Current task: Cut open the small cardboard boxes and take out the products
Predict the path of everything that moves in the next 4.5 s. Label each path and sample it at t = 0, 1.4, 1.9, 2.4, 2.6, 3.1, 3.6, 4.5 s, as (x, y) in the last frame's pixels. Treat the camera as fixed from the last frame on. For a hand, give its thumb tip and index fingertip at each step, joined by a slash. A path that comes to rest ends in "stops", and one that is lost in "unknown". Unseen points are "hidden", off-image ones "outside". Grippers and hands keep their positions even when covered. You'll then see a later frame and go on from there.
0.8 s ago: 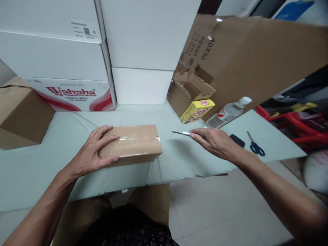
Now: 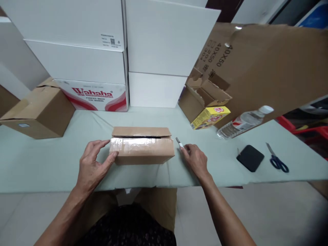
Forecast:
small brown cardboard box: (142, 145) (130, 151) (131, 149) (133, 150) (127, 150) (133, 162) stops
white utility knife: (183, 148) (187, 160) stops
purple tissue pack: hidden (141, 147) (141, 147) (141, 147) (141, 147) (145, 146) (145, 146) (151, 123)
left hand: (114, 150)/(110, 141) (114, 158)/(118, 156) (128, 147)/(128, 147) (115, 153)/(112, 136) (117, 150)/(118, 137) (139, 156)/(136, 156) (142, 139)/(139, 144) (136, 117)/(137, 118)
right hand: (182, 147)/(183, 148) (150, 129)/(157, 121) (167, 129)/(163, 120) (175, 136)/(172, 132) (176, 136)/(172, 130) (152, 151)/(155, 152) (153, 145)/(154, 142) (165, 125)/(160, 122)

